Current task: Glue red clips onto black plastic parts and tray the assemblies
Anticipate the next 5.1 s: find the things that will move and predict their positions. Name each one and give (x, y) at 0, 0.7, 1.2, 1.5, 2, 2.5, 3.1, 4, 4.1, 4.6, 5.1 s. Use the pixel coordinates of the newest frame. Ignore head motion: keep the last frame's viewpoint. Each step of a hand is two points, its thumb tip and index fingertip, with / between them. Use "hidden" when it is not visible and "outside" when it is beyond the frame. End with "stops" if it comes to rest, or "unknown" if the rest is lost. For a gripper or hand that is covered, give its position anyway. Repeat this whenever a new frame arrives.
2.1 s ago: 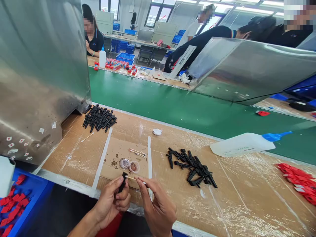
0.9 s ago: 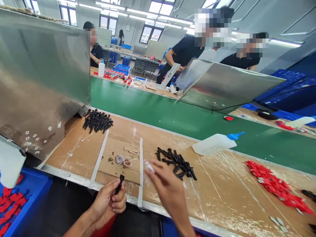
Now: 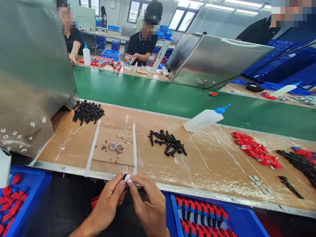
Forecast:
black plastic stem: (123, 181) (121, 178) (114, 177) (108, 172) (103, 163) (109, 161) stops
cotton swab: (124, 144) (124, 144) (124, 144) (124, 144) (121, 149) (119, 145) (125, 144) (125, 148) (121, 151) (116, 151) (115, 150)
crumpled white tissue: (128, 178) (127, 174) (132, 120) (129, 119) stops
left hand: (126, 182)/(125, 191) (121, 175)/(123, 185) (112, 171)/(116, 183) (106, 167)/(110, 176) (104, 159)/(106, 166) (109, 157)/(112, 163) stops
right hand: (131, 183)/(127, 179) (132, 178)/(129, 173) (133, 119)/(132, 119) (131, 121)/(130, 119) (124, 148)/(124, 146) (121, 146)/(118, 144) (130, 146)/(129, 143) (131, 151)/(132, 147) (128, 154)/(128, 150) (124, 157)/(121, 151) (123, 157)/(119, 152)

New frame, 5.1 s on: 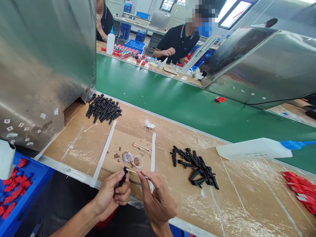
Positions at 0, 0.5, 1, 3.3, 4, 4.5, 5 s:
black plastic stem: (123, 176) (123, 177) (122, 176) outside hidden hidden outside
cotton swab: (136, 172) (137, 174) (146, 165) (141, 158) stops
left hand: (123, 171)/(127, 181) (123, 171)/(127, 181) (123, 171)/(127, 181) outside (57, 221)/(61, 227) unknown
right hand: (141, 177)/(141, 173) (141, 178)/(140, 174) (152, 170)/(153, 163) unknown

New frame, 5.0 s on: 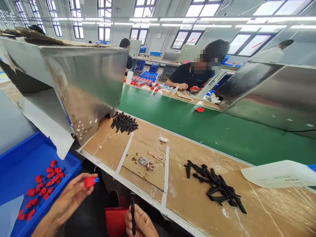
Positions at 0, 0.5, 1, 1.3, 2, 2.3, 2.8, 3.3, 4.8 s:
black plastic stem: (133, 212) (146, 199) (145, 196) (145, 195) (142, 216) (152, 214) (164, 221) (157, 214) outside
red and blue clip: (91, 181) (137, 185) (140, 184) (142, 185) (156, 212) (169, 215) (175, 222) (167, 207) outside
left hand: (86, 182)/(89, 177) (137, 181)/(137, 184) (142, 184)/(141, 183) (144, 186)/(143, 184) (156, 204)/(146, 193) (156, 221)/(163, 203) (159, 222)/(171, 209) (162, 211)/(169, 218) unknown
right hand: (134, 214)/(130, 212) (144, 205)/(142, 199) (142, 204)/(143, 198) (141, 202)/(141, 194) (152, 227)/(148, 196) (165, 230)/(164, 201) (169, 230)/(171, 208) (165, 221)/(168, 199) outside

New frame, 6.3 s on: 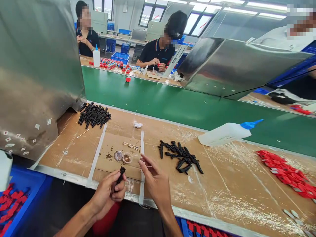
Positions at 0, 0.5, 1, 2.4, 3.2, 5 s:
cotton swab: (134, 155) (130, 155) (136, 158) (130, 170) (129, 170) (130, 161)
left hand: (121, 172)/(125, 179) (117, 169)/(121, 176) (118, 169)/(122, 176) (118, 170)/(122, 176) (118, 169)/(122, 176) (58, 218)/outside
right hand: (142, 162)/(141, 155) (133, 157)/(131, 154) (141, 161)/(142, 158) (134, 173)/(133, 168) (133, 174)/(132, 170) unknown

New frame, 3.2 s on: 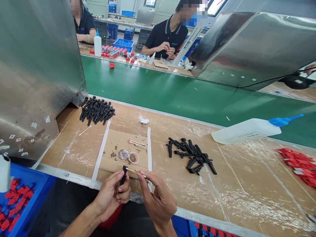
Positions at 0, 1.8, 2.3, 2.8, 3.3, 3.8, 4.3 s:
cotton swab: (136, 172) (137, 160) stops
black plastic stem: (123, 175) hidden hidden outside (123, 226) (118, 230) outside
red and blue clip: hidden hidden (0, 200) (32, 217) (118, 205) (121, 209) outside
left hand: (124, 171)/(129, 178) (60, 226)/outside (5, 189)/(5, 189) (20, 215)/(36, 204) (118, 201)/(125, 201) (118, 201)/(126, 198) outside/(142, 202)

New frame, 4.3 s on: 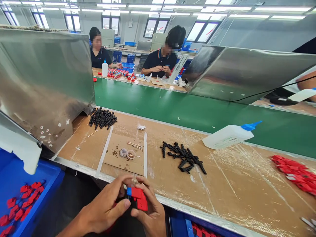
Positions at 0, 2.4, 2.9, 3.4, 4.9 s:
black plastic stem: hidden hidden (216, 162) (131, 173) (122, 163)
right hand: (133, 212)/(134, 187) outside (222, 166)/(217, 168) (137, 189)/(130, 194) (141, 153)/(141, 151)

